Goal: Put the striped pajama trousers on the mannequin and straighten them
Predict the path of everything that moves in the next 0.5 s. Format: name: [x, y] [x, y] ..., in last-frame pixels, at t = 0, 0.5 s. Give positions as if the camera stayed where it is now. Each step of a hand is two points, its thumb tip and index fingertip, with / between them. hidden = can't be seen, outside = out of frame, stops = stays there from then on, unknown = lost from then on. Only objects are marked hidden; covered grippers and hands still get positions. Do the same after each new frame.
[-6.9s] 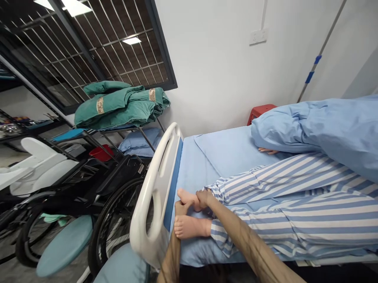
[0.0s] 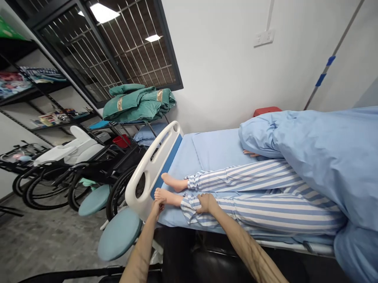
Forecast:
left hand: [166, 197]/[163, 201] [136, 190]/[126, 186]

